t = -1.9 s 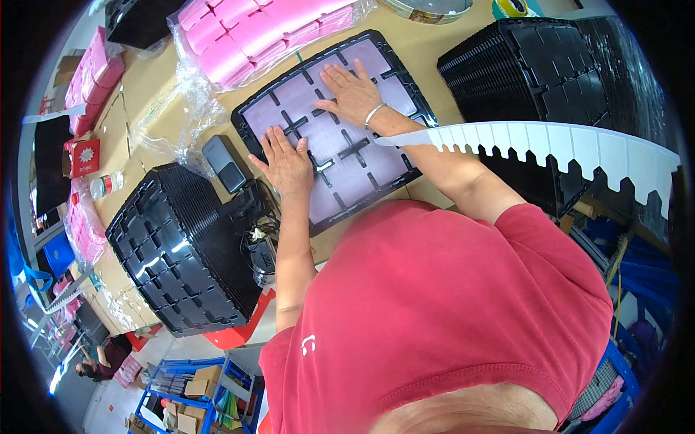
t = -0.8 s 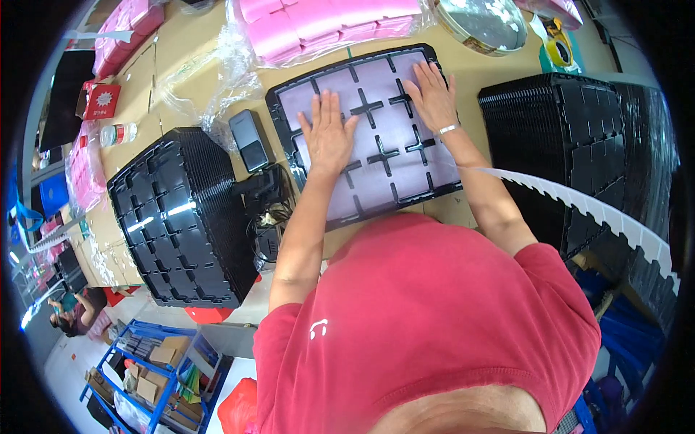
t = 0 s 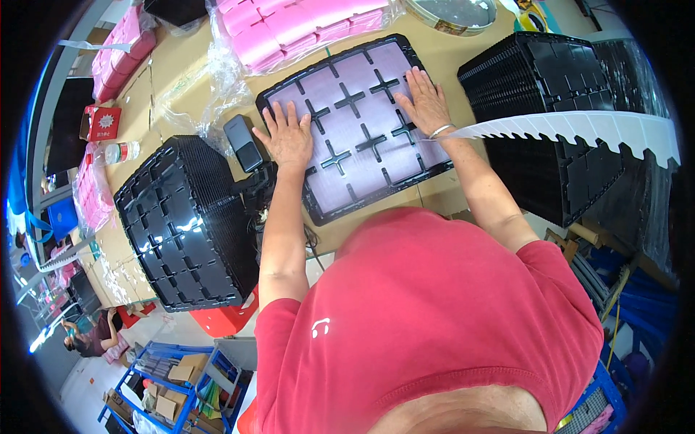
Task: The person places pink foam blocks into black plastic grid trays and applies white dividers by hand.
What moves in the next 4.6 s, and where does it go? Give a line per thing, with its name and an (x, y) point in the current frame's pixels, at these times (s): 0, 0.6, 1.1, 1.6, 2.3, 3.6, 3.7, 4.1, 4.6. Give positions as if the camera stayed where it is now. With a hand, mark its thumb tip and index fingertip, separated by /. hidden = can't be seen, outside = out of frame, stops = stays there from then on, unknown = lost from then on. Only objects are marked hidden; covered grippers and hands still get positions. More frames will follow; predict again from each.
black plastic tray lined with pink foam: (356, 124) (356, 124) (359, 131) (358, 134) (357, 152) hidden hidden (596, 127) (588, 123)
long white notched strip of adhesive tabs: (570, 126) (570, 126) (570, 126) (570, 126) (570, 126) (570, 126) (570, 126) (573, 107) (552, 99)
left hand: (305, 115)/(286, 102) (314, 158)/(287, 143) (305, 183)/(284, 176) (297, 187)/(283, 178) (258, 220)/(271, 204) (391, 171)/(409, 149) (414, 140)/(442, 119) (444, 166)/(464, 140) (426, 158)/(438, 142)
right hand: (395, 96)/(409, 71) (433, 108)/(444, 98) (450, 118)/(451, 123) (467, 104)/(460, 108) (494, 138)/(490, 138) unknown

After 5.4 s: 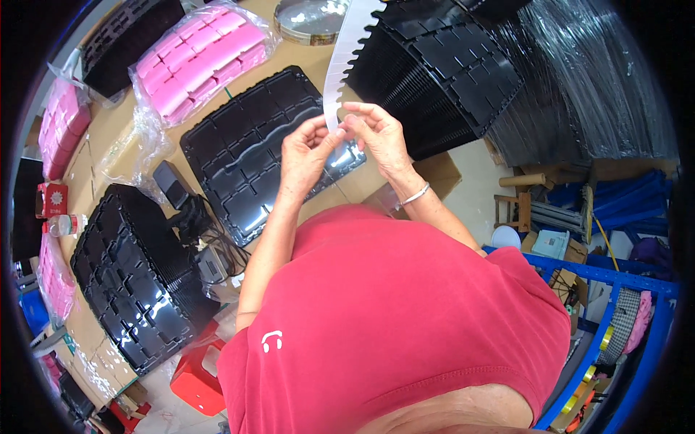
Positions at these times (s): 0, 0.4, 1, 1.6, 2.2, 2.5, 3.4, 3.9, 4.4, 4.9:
long white notched strip of adhesive tabs: (345, 52) (351, 6) outside outside (387, 58) (455, 53) (489, 92) (500, 90) (484, 60) (424, 30)
small white adhesive tab: hidden hidden hidden hidden (374, 114) (299, 83) (288, 85) (288, 87) (290, 84) (293, 71)
left hand: (341, 131)/(336, 117) (330, 127)/(330, 127) (320, 134)/(321, 133) (324, 136)/(320, 133) (346, 150)/(344, 150) (378, 166)/(381, 163) (356, 139)/(359, 139) (356, 136)/(360, 137) (367, 129)/(368, 128) (367, 112)/(368, 110)
right hand: (347, 120)/(346, 105) (341, 111)/(338, 107) (332, 133)/(338, 128) (333, 128)/(340, 124) (367, 119)/(366, 115) (309, 80)/(311, 78) (288, 76)/(281, 78) (287, 86)/(288, 81) (292, 81)/(288, 78) (291, 70)/(292, 67)

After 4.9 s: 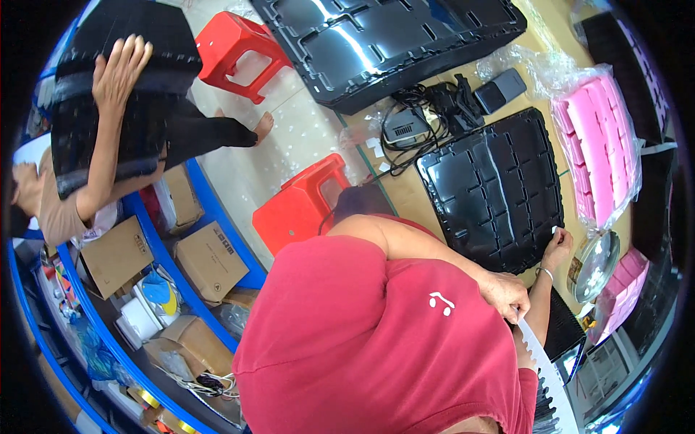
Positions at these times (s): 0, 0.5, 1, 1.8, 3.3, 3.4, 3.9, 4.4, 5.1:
long white notched strip of adhesive tabs: (548, 374) (575, 389) (551, 407) (553, 409) (543, 409) (545, 407) (540, 411) (538, 416) (531, 422)
small white adhesive tab: (555, 230) (540, 233) (542, 236) (538, 241) (518, 256) (524, 260) (532, 248) stops
left hand: (511, 322)/(511, 320) (510, 287)/(509, 285) (499, 307)/(497, 305) (494, 314)/(492, 313) (492, 314)/(491, 313) (493, 314)/(493, 313) (488, 317)/(489, 316) (486, 321)/(485, 320) (477, 326)/(477, 324)
right hand: (557, 229)/(558, 229) (548, 236)/(549, 236) (548, 239)/(549, 240) (537, 243)/(540, 244) (525, 261)/(527, 261) (525, 263)/(527, 263) (533, 247)/(535, 249) stops

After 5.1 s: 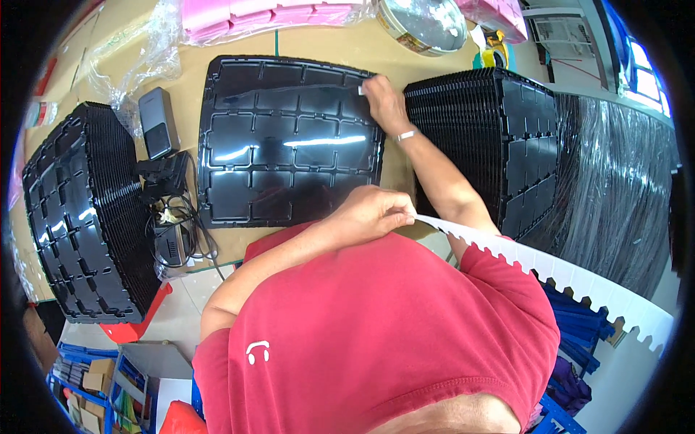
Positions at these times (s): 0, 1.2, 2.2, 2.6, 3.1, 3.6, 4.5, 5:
long white notched strip of adhesive tabs: (554, 268) (474, 166) (548, 195) (528, 160) stops
small white adhesive tab: hidden hidden (425, 161) (283, 79) (253, 76) (247, 88) stops
left hand: (407, 220)/(406, 217) (386, 167)/(384, 162) (387, 203)/(394, 170) (235, 138)/(205, 120) (258, 165)/(224, 153) (263, 170)/(228, 159) stops
right hand: (368, 91)/(367, 88) (402, 226)/(403, 218) (420, 170)/(418, 169) (295, 74)/(297, 71) (253, 70)/(257, 66) (248, 78)/(247, 76) (245, 89)/(248, 76) (247, 80)/(248, 75)

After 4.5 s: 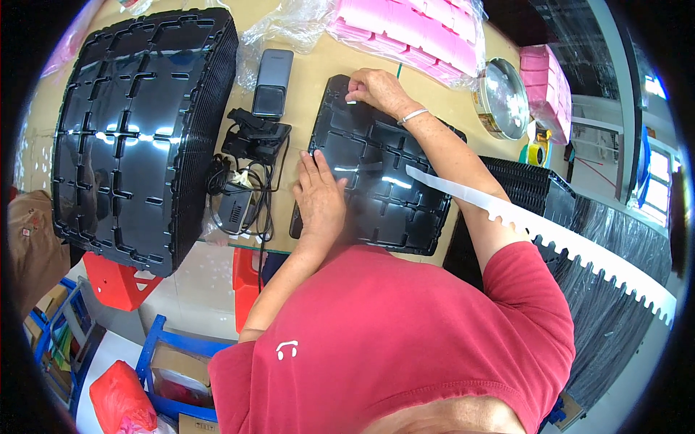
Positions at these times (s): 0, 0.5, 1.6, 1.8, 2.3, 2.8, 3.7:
long white notched strip of adhesive tabs: (559, 235) (559, 235) (559, 235) (529, 243) (527, 250) (521, 279) (458, 285)
small white adhesive tab: (351, 101) (350, 99) (422, 195) hidden hidden hidden hidden
left hand: (340, 178)/(314, 152) (340, 178)/(314, 151) (365, 181)/(351, 142) (450, 269)/(473, 213) (473, 258)/(476, 245) (460, 265)/(460, 257) (413, 255)/(413, 242)
right hand: (349, 99)/(356, 89) (353, 92)/(355, 88) (428, 194)/(428, 193) (432, 227)/(433, 224) (456, 273)/(459, 264) (478, 268)/(479, 264) (416, 227)/(419, 224)

